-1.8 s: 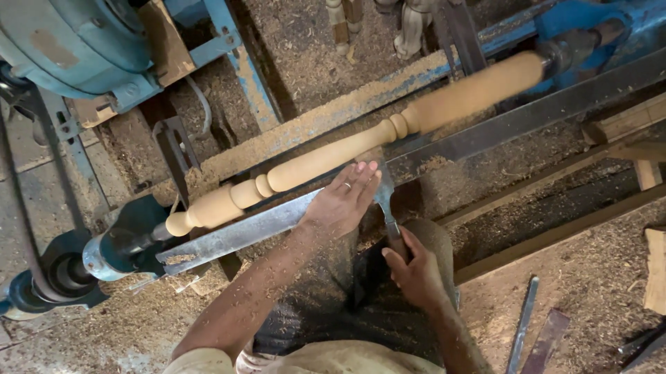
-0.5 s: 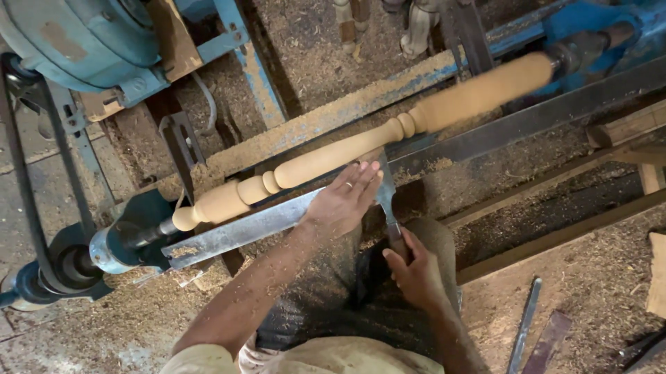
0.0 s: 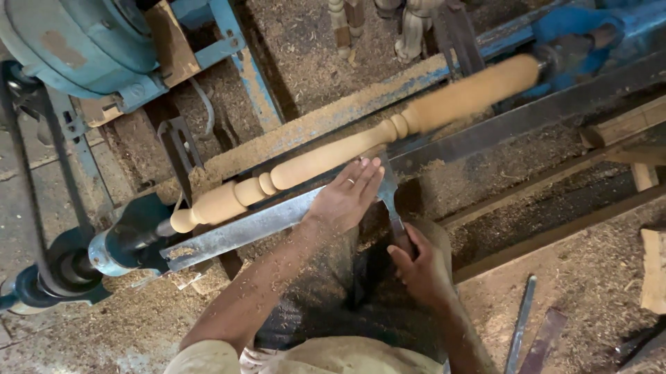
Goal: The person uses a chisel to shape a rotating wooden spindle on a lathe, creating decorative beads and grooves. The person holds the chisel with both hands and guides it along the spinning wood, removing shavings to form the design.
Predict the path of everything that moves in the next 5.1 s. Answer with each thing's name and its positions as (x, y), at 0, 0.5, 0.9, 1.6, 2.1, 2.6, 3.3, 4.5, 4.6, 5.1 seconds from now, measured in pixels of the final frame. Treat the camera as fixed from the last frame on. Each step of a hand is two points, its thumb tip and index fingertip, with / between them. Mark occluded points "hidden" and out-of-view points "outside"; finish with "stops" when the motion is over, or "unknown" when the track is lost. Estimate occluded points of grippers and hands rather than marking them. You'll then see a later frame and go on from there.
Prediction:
wide flat chisel with wooden handle: (392, 211) (402, 215) (406, 192) (399, 204) (391, 208) (384, 212) (371, 219) (333, 238) (328, 239) (304, 247)
left hand: (372, 197)/(377, 167) (359, 209)/(379, 184) (365, 202)/(380, 176) (363, 205)/(370, 180) (358, 207)/(363, 183) (351, 209)/(354, 187) (335, 214)/(339, 191) (300, 226)/(305, 202) (298, 225)/(303, 204) (293, 226)/(296, 203)
right hand: (390, 248)/(397, 225) (424, 235)/(399, 236) (427, 223)/(420, 204) (412, 237)/(409, 211) (404, 243)/(400, 216) (395, 248)/(398, 220) (380, 252)/(380, 224) (334, 268)/(341, 243) (326, 270)/(335, 245) (289, 277)/(299, 263)

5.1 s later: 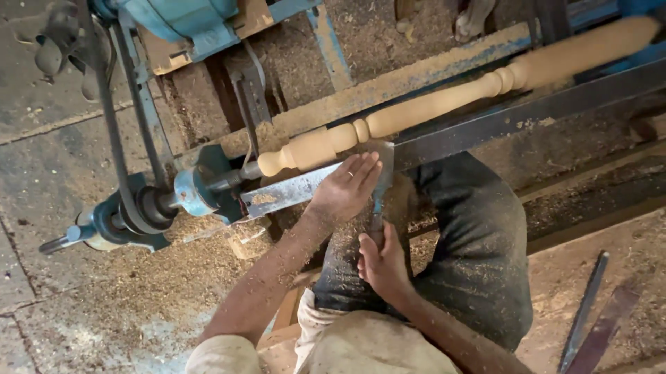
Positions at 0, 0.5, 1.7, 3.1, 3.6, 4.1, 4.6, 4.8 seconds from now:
wide flat chisel with wooden handle: (378, 208) (366, 206) (419, 195) (436, 191) (441, 188) (446, 185) (453, 184) (457, 183)
left hand: (368, 186)/(375, 162) (366, 184)/(375, 161) (387, 185)/(398, 158) (406, 180)/(416, 156) (411, 178)/(420, 153) (416, 174)/(424, 149) (422, 172)/(432, 147) (424, 171)/(436, 146)
right hand: (361, 237)/(366, 226) (344, 235)/(352, 231) (425, 228)/(419, 215) (449, 224)/(440, 203) (455, 221)/(447, 198) (462, 218)/(456, 193) (469, 216)/(463, 193) (473, 215)/(467, 193)

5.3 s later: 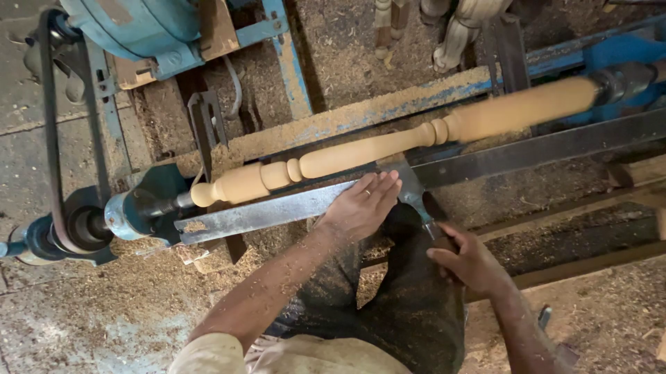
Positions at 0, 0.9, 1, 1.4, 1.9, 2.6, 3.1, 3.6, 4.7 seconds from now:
wide flat chisel with wooden handle: (424, 215) (410, 215) (408, 215) (384, 224) (355, 231) (365, 180) (326, 192) hidden hidden
purple sandpaper strip: (566, 356) (566, 356) (566, 356) (566, 356) (566, 356) (566, 356) (393, 112) (397, 217) (339, 210)
left hand: (382, 207)/(395, 180) (368, 206)/(376, 182) (364, 208)/(373, 183) (342, 214)/(350, 189) (321, 216)/(330, 193) (101, 218)/(74, 216) (18, 311)/outside (277, 244)/(289, 223) (307, 158)/(307, 135)
right hand: (430, 252)/(431, 226) (412, 253)/(412, 228) (409, 254)/(408, 230) (380, 264)/(380, 243) (340, 270)/(345, 254) (366, 204)/(373, 189) (390, 134)/(397, 120) (384, 254)/(373, 234) (310, 174)/(323, 186)

